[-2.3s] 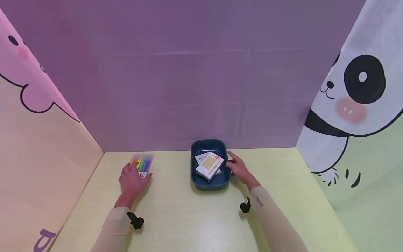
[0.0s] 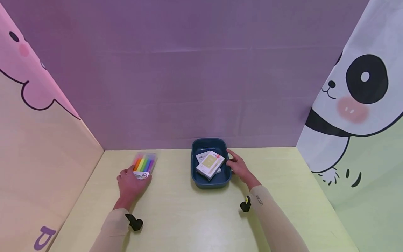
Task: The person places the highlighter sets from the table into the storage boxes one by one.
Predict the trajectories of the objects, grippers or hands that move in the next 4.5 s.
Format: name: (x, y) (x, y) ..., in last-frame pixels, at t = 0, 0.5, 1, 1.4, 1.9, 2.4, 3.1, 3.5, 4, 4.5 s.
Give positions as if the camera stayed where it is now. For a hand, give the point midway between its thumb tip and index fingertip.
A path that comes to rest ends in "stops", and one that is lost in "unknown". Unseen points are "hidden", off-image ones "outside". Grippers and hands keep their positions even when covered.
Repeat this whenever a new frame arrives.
clear pack of colorful highlighters: (144, 165) (151, 167) (156, 162) (162, 157) (169, 155) (175, 154) (185, 149) (191, 148) (198, 148) (204, 151)
left hand: (139, 170) (145, 171) (150, 167) (156, 163) (162, 160) (168, 159) (177, 155) (183, 153) (190, 154) (195, 155)

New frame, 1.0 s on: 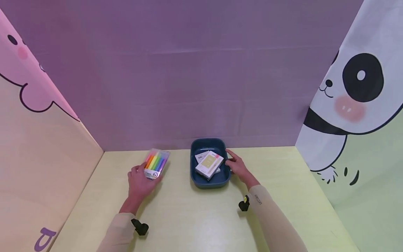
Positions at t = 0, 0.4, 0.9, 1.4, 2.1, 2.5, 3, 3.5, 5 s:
clear pack of colorful highlighters: (156, 163) (161, 158) (167, 156) (174, 154) (184, 150) (190, 148) (197, 148) (203, 151) (210, 155)
left hand: (150, 168) (155, 163) (161, 160) (167, 159) (176, 155) (181, 154) (188, 154) (194, 156) (201, 159)

